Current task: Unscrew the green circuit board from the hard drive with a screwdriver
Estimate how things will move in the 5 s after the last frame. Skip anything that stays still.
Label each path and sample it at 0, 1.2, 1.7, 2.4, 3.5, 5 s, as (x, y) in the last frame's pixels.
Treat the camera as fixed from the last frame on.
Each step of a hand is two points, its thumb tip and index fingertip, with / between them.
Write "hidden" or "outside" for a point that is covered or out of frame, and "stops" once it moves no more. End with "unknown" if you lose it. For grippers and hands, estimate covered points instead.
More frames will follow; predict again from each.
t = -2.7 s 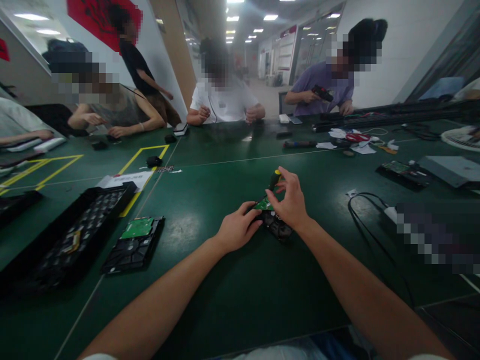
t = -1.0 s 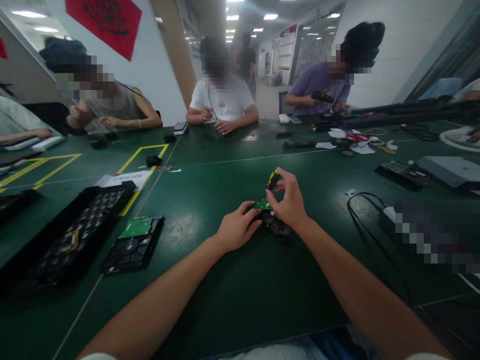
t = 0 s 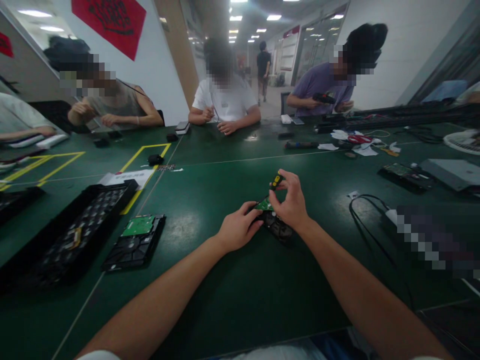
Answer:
right hand: (273, 192)/(280, 170) (273, 192)/(280, 170) (273, 191)/(282, 170) (274, 191)/(281, 168) (273, 192)/(278, 170) (266, 173)/(265, 173)

